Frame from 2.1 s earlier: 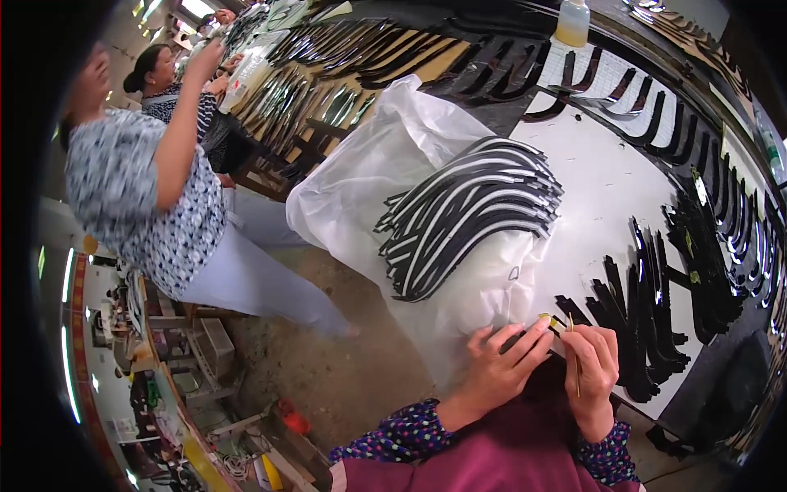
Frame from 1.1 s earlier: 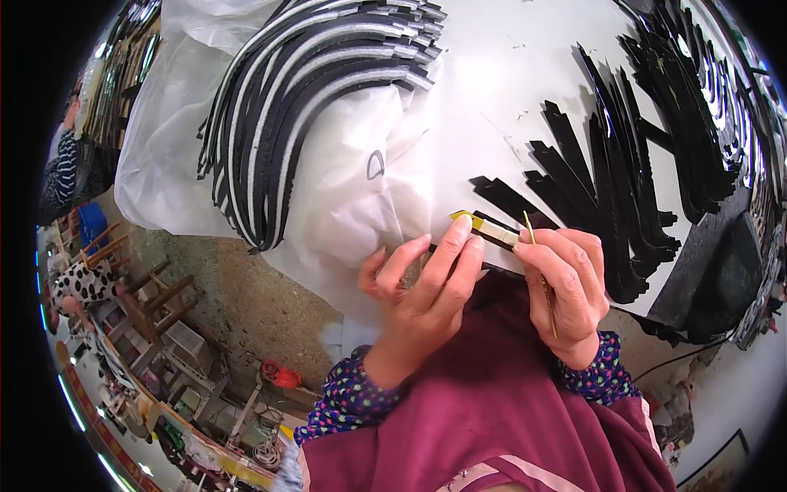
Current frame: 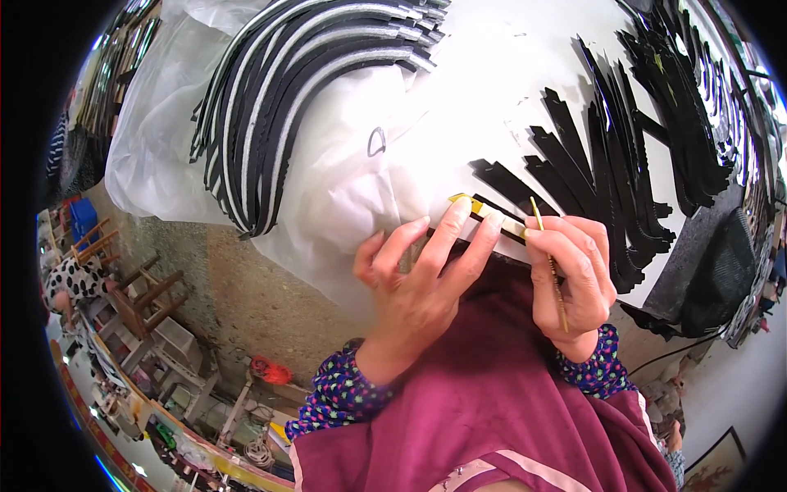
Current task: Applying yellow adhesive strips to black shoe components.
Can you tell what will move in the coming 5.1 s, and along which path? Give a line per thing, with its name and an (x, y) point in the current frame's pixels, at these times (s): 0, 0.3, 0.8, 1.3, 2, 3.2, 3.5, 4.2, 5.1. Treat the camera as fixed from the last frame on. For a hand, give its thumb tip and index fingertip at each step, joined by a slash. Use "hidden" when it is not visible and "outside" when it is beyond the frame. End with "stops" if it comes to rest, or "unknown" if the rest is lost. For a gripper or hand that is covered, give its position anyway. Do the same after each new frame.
thin brass stick tool: (550, 263) (561, 241) (548, 231) (543, 234) (527, 214) hidden hidden hidden (561, 275)
yellow adhesive strip: (489, 213) (484, 203) (493, 201) (492, 202) (477, 188) (464, 181) (465, 177) hidden hidden
left hand: (458, 254)/(488, 226) (462, 255)/(491, 227) (466, 252)/(490, 234) (465, 252)/(491, 230) (400, 248)/(412, 207) (216, 49)/(206, 32) (168, 163)/(153, 147) (383, 243)/(382, 233) (466, 247)/(459, 227)
right hand: (528, 241)/(531, 224) (511, 223)/(505, 212) (493, 212)/(493, 205) (496, 212)/(495, 211) (496, 192)/(491, 181) (481, 189)/(477, 180) (482, 189)/(479, 180) (429, 195)/(431, 177) (546, 233)/(565, 237)

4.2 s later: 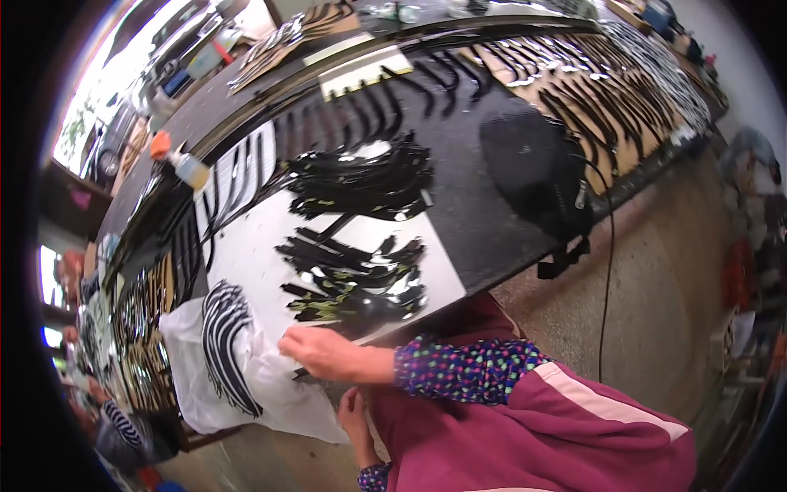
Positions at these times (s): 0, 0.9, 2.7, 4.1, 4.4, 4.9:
thin brass stick tool: hidden (344, 346) (341, 277) hidden hidden (243, 294)
batch of glossy black shoe strips: (353, 277) (353, 277) (318, 315) (355, 185) (342, 185) hidden
left hand: (358, 394)/(357, 389) (341, 365)/(329, 359) (337, 305)/(350, 286) (362, 214)/(384, 211) (228, 303)/(227, 284) (212, 337)/(205, 330)
right hand: (294, 357)/(288, 350) (318, 337)/(312, 334) (383, 339)/(336, 292) (400, 211)/(381, 192) (377, 222)/(355, 199) (265, 331)/(245, 322)

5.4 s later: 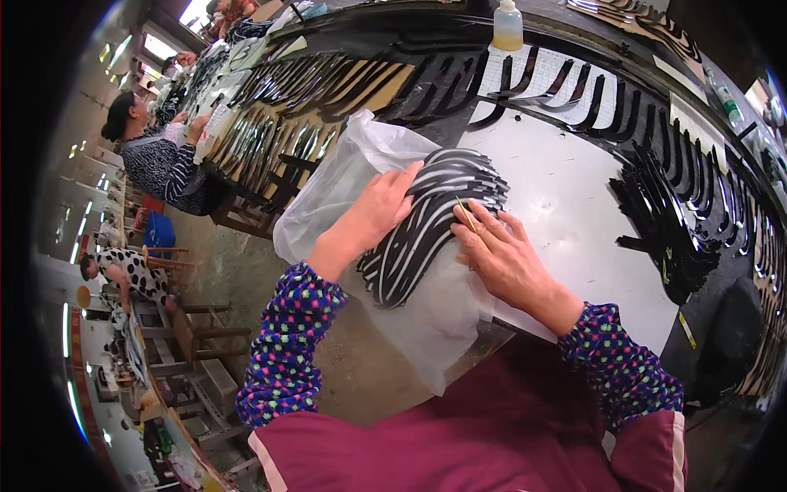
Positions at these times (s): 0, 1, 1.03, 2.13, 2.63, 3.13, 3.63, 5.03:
thin brass stick tool: (467, 216) (430, 213) (429, 213) (406, 204) (405, 199) hidden hidden (628, 271)
bundle of curved black strips with grey-striped backs: (412, 191) (404, 181) (404, 180) (418, 160) (323, 49) (513, 202) (598, 298) (592, 302)
left hand: (407, 203)/(417, 162) (401, 196)/(396, 178) (403, 196)/(396, 179) (385, 163)/(391, 144) (279, 48)/(285, 33) (469, 235)/(464, 199) (588, 296)/(621, 297) (557, 268)/(587, 234)
right hand: (463, 255)/(459, 226) (427, 252)/(422, 222) (427, 251)/(421, 221) (396, 237)/(399, 205) (397, 234)/(403, 208) (504, 255)/(499, 213) (614, 304)/(618, 274) (609, 307)/(617, 291)

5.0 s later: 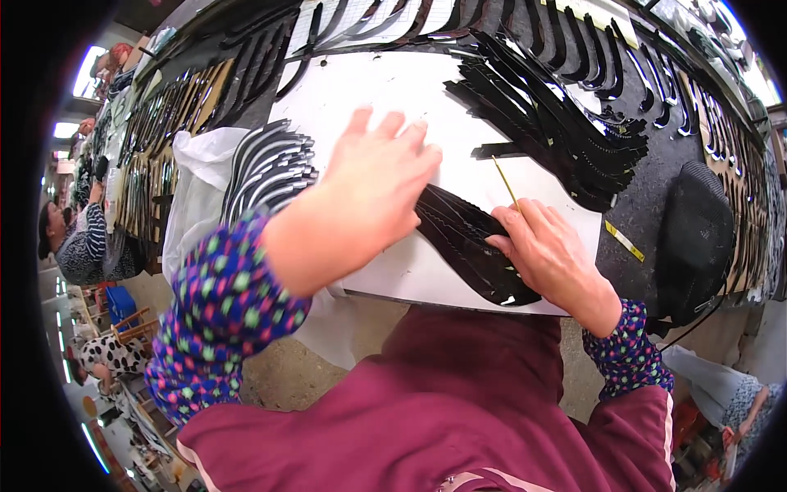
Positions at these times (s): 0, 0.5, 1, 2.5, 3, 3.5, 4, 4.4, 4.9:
thin brass stick tool: (508, 187) (520, 181) (519, 181) (481, 135) (489, 111) (496, 105) (471, 106) (468, 97) (486, 81)
yellow adhesive strip: (625, 241) (625, 241) (625, 241) (437, 173) (444, 147) (449, 138) (421, 148) (418, 139) (441, 121)
bundle of curved black strips with grey-striped backs: (465, 240) (466, 237) (463, 249) (457, 234) (454, 230) (451, 217) (435, 218) (419, 207) (423, 199)
left hand: (406, 212)/(430, 159) (439, 256)/(466, 236) (420, 282)/(445, 252) (436, 307)/(457, 237) (425, 272)/(468, 227) (420, 211)/(430, 164) (392, 193)/(396, 165) (379, 142)/(367, 130) (390, 112)/(383, 107)
right hand: (494, 240)/(500, 217) (498, 232)/(508, 225) (494, 226)/(507, 219) (465, 186)/(463, 173) (469, 161)/(463, 149) (466, 151)/(462, 140) (451, 155)/(443, 141) (446, 148)/(438, 132) (466, 131)/(456, 120)

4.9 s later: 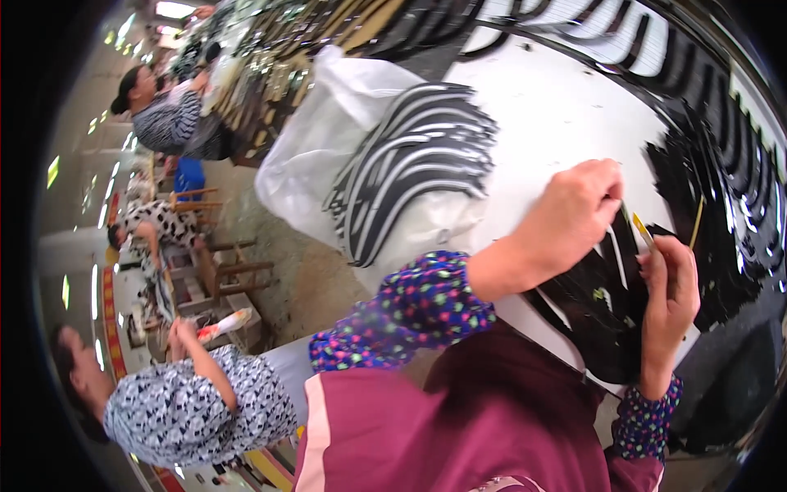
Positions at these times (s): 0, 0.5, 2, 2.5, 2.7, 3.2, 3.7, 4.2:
thin brass stick tool: (696, 224) (683, 221) (672, 255) (648, 333) (643, 335) (644, 329) (646, 321) (644, 322)
yellow adhesive strip: (644, 232) (631, 216) (630, 255) (623, 322) (620, 324) (621, 315) (624, 308) (622, 309)
bundle of curved black strips with grey-striped backs: (596, 295) (611, 269) (603, 323) (610, 362) stops
left hand: (612, 200)/(610, 191) (570, 237)/(599, 217) (591, 304)/(609, 281) (584, 346)/(603, 329) (579, 350)/(595, 333) (580, 341)/(593, 330) unknown
right hand: (657, 254)/(656, 240) (647, 250)/(649, 230) (643, 290)/(644, 273) (627, 348)/(634, 331) (624, 348)/(631, 332) (625, 344)/(630, 326) (628, 338)/(634, 317) (628, 334)/(634, 314)

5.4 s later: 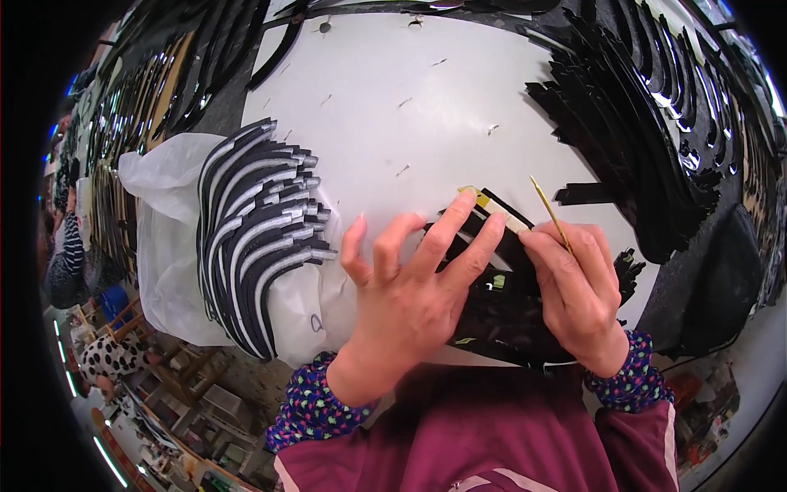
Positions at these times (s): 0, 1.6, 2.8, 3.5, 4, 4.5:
thin brass stick tool: (552, 218) (538, 173) (531, 203) (534, 193) (547, 187) (567, 198)
yellow adhesive strip: (494, 208) (468, 177) (470, 170) (481, 147) (478, 158) (501, 148)
bundle of curved black strips with grey-striped backs: (504, 295) (504, 295) (504, 295) (491, 286) (485, 281) (490, 274)
left hand: (445, 262)/(493, 220) (441, 249)/(474, 202) (425, 244)/(445, 201) (413, 255)/(449, 214) (418, 219)/(429, 191) (415, 201)/(436, 168)
right hand: (539, 255)/(532, 228) (490, 163)/(486, 168) (511, 200)/(512, 180) (508, 183)/(516, 169) (517, 178)/(526, 156) (537, 178)/(548, 166)

